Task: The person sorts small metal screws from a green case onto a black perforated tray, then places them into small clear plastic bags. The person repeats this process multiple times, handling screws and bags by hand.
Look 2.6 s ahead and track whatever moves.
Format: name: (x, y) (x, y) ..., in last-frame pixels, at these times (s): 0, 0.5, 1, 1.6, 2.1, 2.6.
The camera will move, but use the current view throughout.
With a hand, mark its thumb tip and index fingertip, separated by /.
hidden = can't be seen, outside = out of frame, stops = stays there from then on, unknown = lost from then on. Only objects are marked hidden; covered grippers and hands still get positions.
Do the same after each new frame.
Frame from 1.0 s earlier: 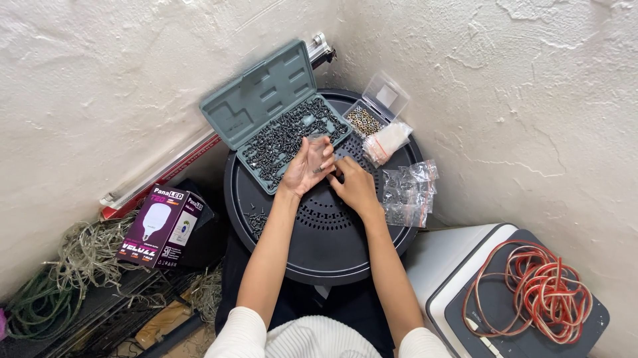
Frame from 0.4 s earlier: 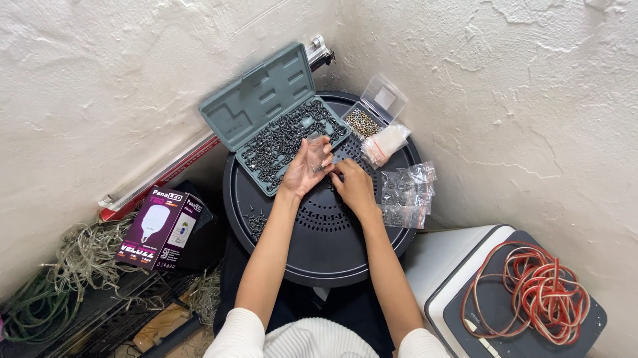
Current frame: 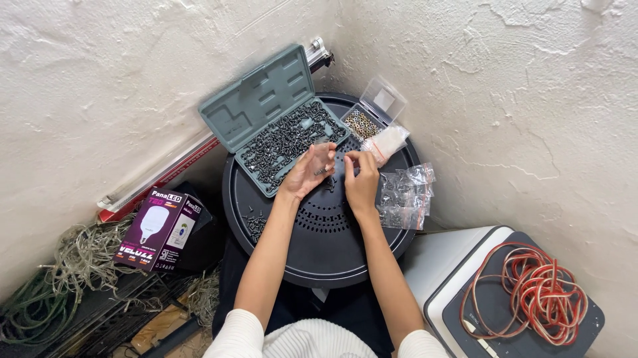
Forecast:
small clear plastic bag with screws: (320, 160) (331, 169) (316, 156) stops
left hand: (311, 143)/(336, 145) (330, 159)/(346, 161) (308, 141)/(331, 141) stops
right hand: (346, 156)/(346, 157) (350, 158)/(347, 156) (333, 180)/(332, 176) (341, 164)/(337, 156) (370, 155)/(366, 152) (381, 171)/(392, 161)

